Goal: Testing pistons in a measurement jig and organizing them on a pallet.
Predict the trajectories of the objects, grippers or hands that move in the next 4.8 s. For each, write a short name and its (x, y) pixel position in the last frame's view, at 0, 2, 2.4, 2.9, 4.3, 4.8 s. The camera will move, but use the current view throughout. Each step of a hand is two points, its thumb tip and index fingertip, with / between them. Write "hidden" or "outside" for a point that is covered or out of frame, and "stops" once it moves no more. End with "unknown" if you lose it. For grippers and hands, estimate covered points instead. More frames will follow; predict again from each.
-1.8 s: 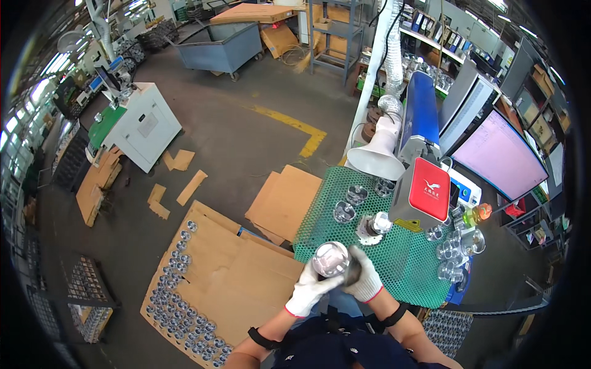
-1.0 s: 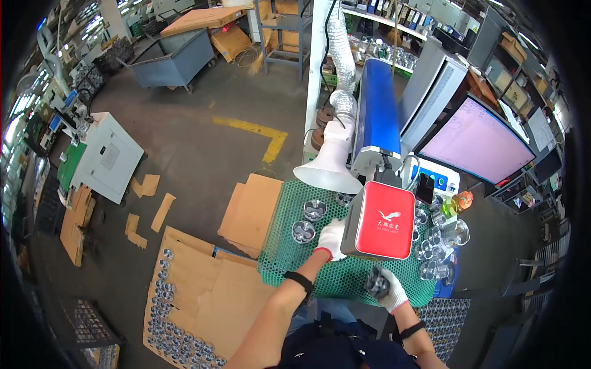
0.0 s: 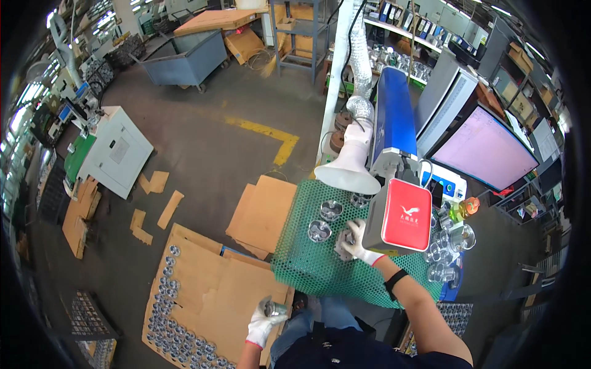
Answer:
shiny metal piston: (274, 308) (310, 251) stops
shiny metal piston: (350, 237) hidden hidden (353, 240) (287, 280) (278, 307)
shiny metal piston: (418, 235) (418, 235) (415, 238) (339, 274) hidden (353, 237)
left hand: (288, 317)/(269, 299) (304, 266)/(304, 269) (303, 264)/(304, 266) (319, 300)/(312, 283) (297, 292)/(282, 268) (286, 314)/(270, 295)
right hand: (346, 242)/(350, 224) (325, 264)/(330, 258) (410, 240)/(411, 240) (354, 261)/(342, 263) (366, 237)/(357, 230) (349, 242)/(349, 230)

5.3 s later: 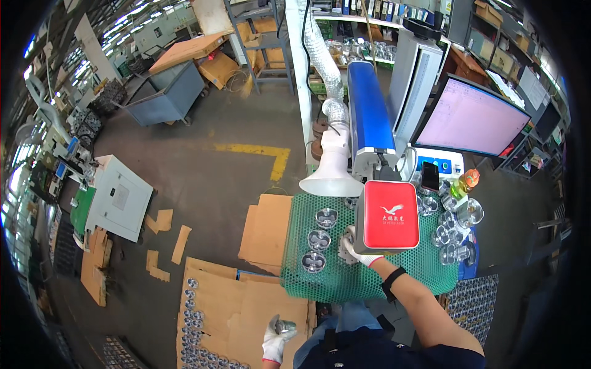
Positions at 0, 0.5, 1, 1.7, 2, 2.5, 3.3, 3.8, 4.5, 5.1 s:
shiny metal piston: (285, 327) (290, 309) (308, 304) (338, 274) (337, 265) stops
shiny metal piston: (352, 237) (356, 244) (356, 244) (356, 244) (356, 244) (356, 244) (356, 244) (330, 264) (297, 286) (296, 320)
shiny metal piston: (415, 204) (415, 204) (415, 204) (415, 204) (415, 204) (413, 207) (325, 289) (387, 297) (351, 241) (351, 240)
left hand: (296, 329)/(277, 317) (303, 312)/(279, 286) (320, 310)/(297, 275) (308, 289)/(317, 287) (309, 294)/(313, 292) (311, 292)/(313, 290) (336, 300)/(319, 275) (372, 272)/(362, 254) (308, 291)/(292, 275) (305, 323)/(289, 310)
right hand: (346, 239)/(348, 232) (367, 281)/(377, 262) (357, 298)/(364, 282) (344, 272)/(344, 265) (341, 268)/(345, 258) (411, 214)/(409, 213) (342, 273)/(331, 273) (393, 283)/(380, 287) (363, 237)/(355, 231) (353, 247)/(352, 236)

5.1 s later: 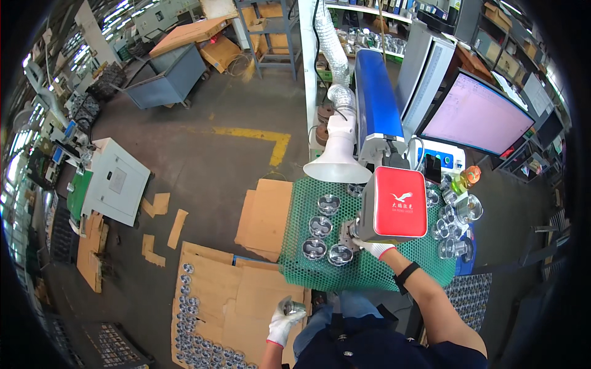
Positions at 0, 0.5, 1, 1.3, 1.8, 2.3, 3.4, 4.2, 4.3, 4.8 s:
shiny metal piston: (295, 309) (282, 314) (290, 292) (312, 288) (332, 301) (360, 257) (367, 260) stops
shiny metal piston: (354, 230) (354, 226) (359, 234) (359, 234) (359, 234) (359, 234) (359, 234) (313, 280) (308, 285) (283, 305)
shiny metal piston: (447, 248) (447, 248) (447, 248) (447, 248) (447, 248) (447, 248) (341, 278) (404, 268) (399, 260) (359, 228)
left hand: (303, 312)/(287, 298) (292, 316)/(276, 302) (301, 301)/(277, 278) (323, 296)/(303, 263) (338, 300)/(339, 293) (309, 284)/(310, 281) (345, 295)/(338, 272) (360, 233)/(353, 224) (363, 230)/(350, 218) (295, 309)/(277, 295)
right hand: (355, 237)/(354, 225) (345, 235)/(349, 223) (360, 260)/(370, 242) (365, 279)/(374, 264) (341, 307)/(339, 290) (368, 259)/(371, 251) (360, 262)/(347, 258) (408, 252)/(401, 253) (393, 250)/(394, 240) (360, 233)/(361, 222)

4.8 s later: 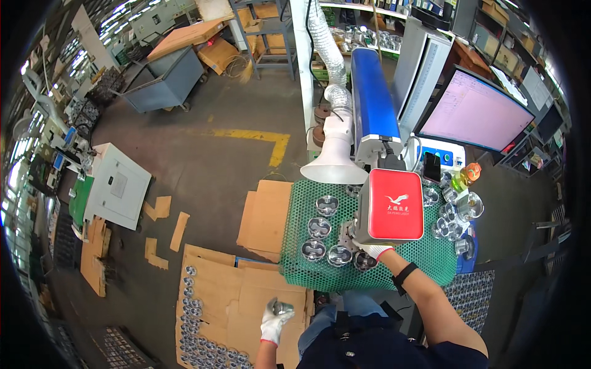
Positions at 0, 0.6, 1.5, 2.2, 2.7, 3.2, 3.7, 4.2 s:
shiny metal piston: (339, 256) (339, 256) (339, 256) (339, 256) (335, 257) (358, 268) (410, 262) (404, 275)
shiny metal piston: (282, 309) (277, 319) (320, 297) (340, 277) (336, 278) (363, 289) (382, 294) (400, 297)
left hand: (294, 312)/(276, 298) (288, 322)/(267, 308) (329, 303)/(323, 277) (326, 272)/(341, 275) (324, 279)/(334, 284) (321, 243)/(317, 237) (316, 231)/(308, 219) (317, 225)/(309, 212)
right hand: (355, 234)/(356, 224) (341, 234)/(345, 225) (349, 300)/(354, 281) (350, 280)/(356, 270) (340, 273)/(336, 256) (365, 283)/(360, 274) (405, 281)/(406, 271) (397, 292)/(399, 282)

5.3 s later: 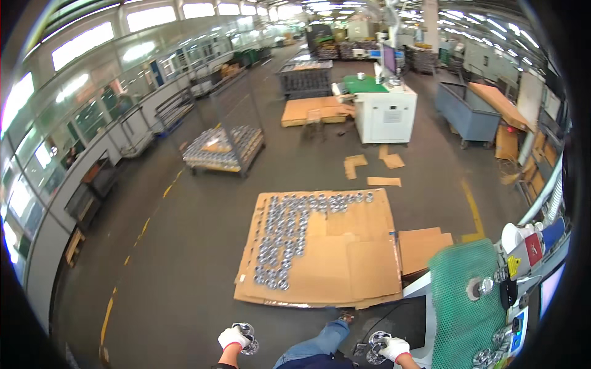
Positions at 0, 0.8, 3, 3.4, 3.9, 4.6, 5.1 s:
shiny metal piston: (380, 339) (341, 350) (238, 225) (271, 172) (298, 168) (354, 200) (360, 215)
shiny metal piston: hidden hidden hidden hidden hidden (350, 200) (358, 217)
shiny metal piston: (376, 356) hidden (231, 231) (262, 180) (287, 172) (342, 202) (348, 214)
shiny metal piston: (240, 330) hidden hidden (253, 142) (293, 129) (371, 142) (390, 199)
shiny metal piston: (249, 345) hidden hidden (248, 149) (286, 133) (367, 150) (380, 202)
left hand: (250, 340)/(239, 333) (200, 334)/(196, 327) (213, 170)/(215, 168) (250, 146)/(252, 144) (286, 133)/(293, 134) (363, 145)/(367, 146) (382, 197)/(382, 200)
right hand: (378, 352)/(381, 343) (336, 357)/(337, 356) (234, 219)/(243, 224) (263, 171)/(269, 174) (292, 162)/(295, 166) (347, 193)/(351, 197) (355, 211)/(358, 213)

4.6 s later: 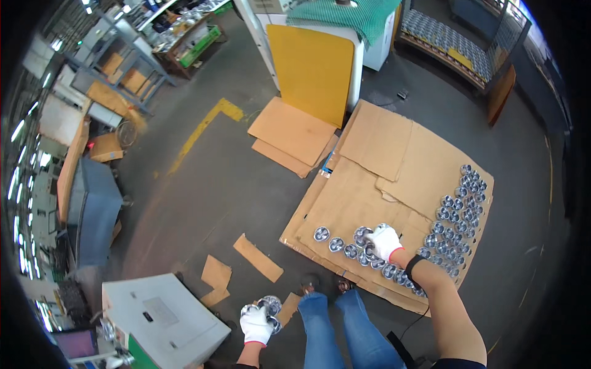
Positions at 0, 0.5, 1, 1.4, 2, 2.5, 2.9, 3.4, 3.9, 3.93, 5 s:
shiny metal piston: hidden (300, 232) (311, 224) (321, 217) (395, 237) (398, 239) (398, 239) (398, 239) (398, 239) (398, 239) hidden
shiny metal piston: (364, 236) (343, 230) (369, 243) (369, 243) (369, 243) (369, 243) (369, 243) (369, 243) (369, 243) (369, 243) hidden
shiny metal piston: (382, 230) (358, 221) (384, 219) (412, 240) (413, 244) (413, 244) (413, 244) (413, 244) (413, 244) (413, 244) hidden
shiny metal piston: (371, 251) (352, 246) (380, 252) (380, 252) (380, 252) (380, 252) (380, 252) (380, 252) (380, 252) (380, 252) hidden
shiny metal piston: (250, 312) (292, 214) (314, 209) (318, 198) (388, 227) (387, 231) (387, 231) (387, 231) (387, 231) (387, 231) hidden
shiny metal piston: (270, 305) (309, 222) (324, 222) (330, 219) (330, 219) (330, 219) (323, 219) (319, 221) (316, 216) (316, 216) hidden
left hand: (269, 320)/(264, 312) (302, 227)/(304, 222) (313, 223)/(320, 222) (314, 214)/(325, 207) (390, 231)/(389, 224) (362, 241)/(360, 227) (312, 231)/(320, 226) (311, 227)/(316, 223) (258, 275)/(254, 272) (253, 283)/(249, 280) (439, 311)/(434, 306)
right hand: (373, 249)/(369, 240) (352, 234)/(349, 230) (386, 224)/(386, 213) (412, 243)/(416, 232) (374, 313)/(382, 307) (366, 292)/(369, 285) (330, 242)/(330, 237) (328, 240)/(330, 237) (338, 312)/(342, 305) (340, 323)/(343, 320) (429, 362)/(428, 358)

